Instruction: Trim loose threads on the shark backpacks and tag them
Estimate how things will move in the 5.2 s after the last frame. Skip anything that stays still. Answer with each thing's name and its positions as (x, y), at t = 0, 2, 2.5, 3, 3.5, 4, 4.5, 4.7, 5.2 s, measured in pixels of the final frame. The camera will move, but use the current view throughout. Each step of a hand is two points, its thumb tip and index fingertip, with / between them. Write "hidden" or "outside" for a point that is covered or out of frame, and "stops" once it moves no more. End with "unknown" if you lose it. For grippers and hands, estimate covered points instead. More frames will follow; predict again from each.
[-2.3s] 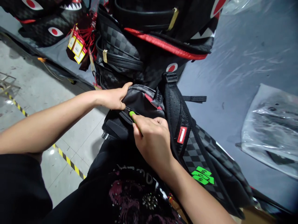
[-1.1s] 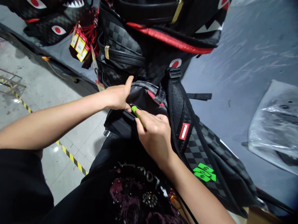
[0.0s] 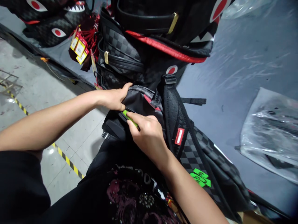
black checkered shark backpack: (175, 142) (171, 138) (132, 130) (156, 182) (156, 182) (161, 160) (158, 153) (158, 150) (157, 149)
green thread burner pen: (130, 119) hidden hidden hidden (181, 198) hidden hidden hidden hidden
pink and black brand card: hidden hidden hidden (144, 121) (151, 134) hidden hidden hidden hidden
left hand: (125, 111)/(131, 85) (142, 113)/(149, 81) (199, 152)/(208, 120) (148, 121)/(135, 112) (146, 136)/(136, 132) (128, 118)/(124, 105) (129, 116)/(126, 107) stops

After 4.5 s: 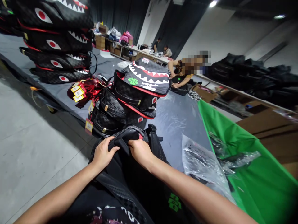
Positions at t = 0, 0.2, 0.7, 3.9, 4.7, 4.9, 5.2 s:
black checkered shark backpack: (140, 174) (139, 171) (139, 170) (192, 174) (193, 177) (191, 172) (173, 171)
green thread burner pen: hidden hidden hidden outside (198, 206) (194, 198) (177, 203)
left hand: (117, 146)/(115, 138) (117, 145)/(115, 138) (118, 145)/(116, 139) (141, 140)/(137, 132) (182, 214)/(183, 202) (179, 200)/(175, 195) (197, 175)/(196, 171)
right hand: (130, 146)/(128, 149) (132, 147)/(130, 149) (125, 139)/(123, 141) (226, 199)/(198, 186) (214, 201)/(218, 187) (195, 193)/(183, 184) (172, 197)/(172, 183)

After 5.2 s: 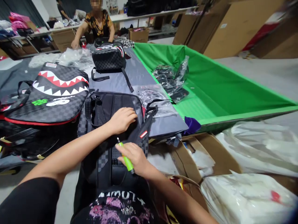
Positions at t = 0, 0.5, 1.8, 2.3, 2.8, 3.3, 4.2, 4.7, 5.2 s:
black checkered shark backpack: (114, 137) (113, 136) (110, 125) (110, 124) (109, 124) (110, 123) (111, 127) stops
green thread burner pen: (126, 158) (146, 152) (150, 121) (149, 118) (148, 117) (148, 117) (148, 150) (143, 136) (149, 139)
left hand: (134, 121)/(135, 118) (139, 115)/(131, 112) (133, 118)/(132, 120) (132, 118)/(131, 120) (133, 119)/(131, 120) (133, 118)/(131, 120) (137, 121)/(134, 119) (135, 135)/(136, 120) (135, 134)/(136, 120)
right hand: (121, 158)/(118, 146) (142, 150)/(145, 140) (139, 118)/(139, 122) (138, 118)/(139, 122) (138, 117)/(139, 121) (137, 117)/(138, 121) (139, 145)/(137, 139) (141, 133)/(138, 127) (143, 132)/(143, 128)

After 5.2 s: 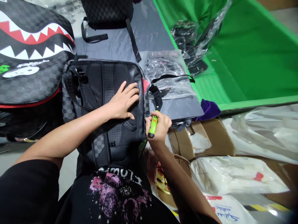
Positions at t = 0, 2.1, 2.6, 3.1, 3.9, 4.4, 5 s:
black checkered shark backpack: (106, 112) (103, 111) (101, 108) (98, 105) (108, 113) (112, 111) (123, 56)
green thread burner pen: (153, 126) (161, 134) (168, 143) (158, 126) (179, 111) (162, 103) (162, 103)
left hand: (137, 119)/(139, 101) (141, 116)/(143, 116) (142, 113)/(140, 115) (141, 114)/(142, 114) (85, 128)/(76, 117) (85, 141)/(79, 136) (84, 137)/(87, 131)
right hand: (146, 117)/(147, 112) (158, 128)/(162, 121) (165, 138)/(167, 133) (165, 126)/(161, 124) (178, 117)/(181, 110) (155, 125)/(151, 126) (149, 117)/(147, 119)

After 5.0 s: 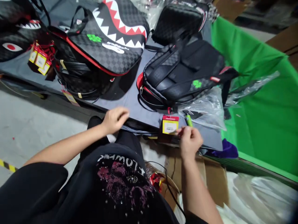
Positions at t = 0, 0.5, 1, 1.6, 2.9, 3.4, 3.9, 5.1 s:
black checkered shark backpack: (184, 72) (184, 72) (184, 72) (184, 72) (184, 72) (184, 72) (184, 72) (145, 108)
left hand: (129, 114)/(131, 111) (114, 131)/(115, 133) (111, 136)/(113, 139) (110, 138)/(110, 140) (110, 138)/(110, 140) (110, 138)/(110, 140) (112, 134)/(119, 127) (160, 169)/(164, 151)
right hand: (184, 127)/(179, 128) (148, 147)/(146, 148) (150, 145)/(151, 146) (125, 135)/(124, 135) unknown

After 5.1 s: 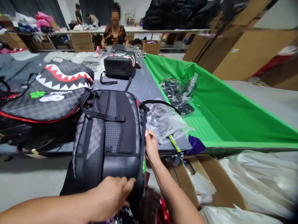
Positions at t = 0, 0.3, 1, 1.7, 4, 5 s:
black checkered shark backpack: (111, 137) (111, 136) (111, 134) (108, 131) (115, 139) (115, 142)
green thread burner pen: (174, 144) (174, 144) (174, 144) (174, 144) (174, 144) (164, 169)
small thread snips: (147, 134) (173, 139) (148, 139) (144, 138) hidden hidden
right hand: (147, 130)/(145, 131) (171, 136)/(167, 131) (151, 141)/(150, 139) (144, 141)/(146, 137) (142, 156)/(142, 162) (167, 162)/(159, 150)

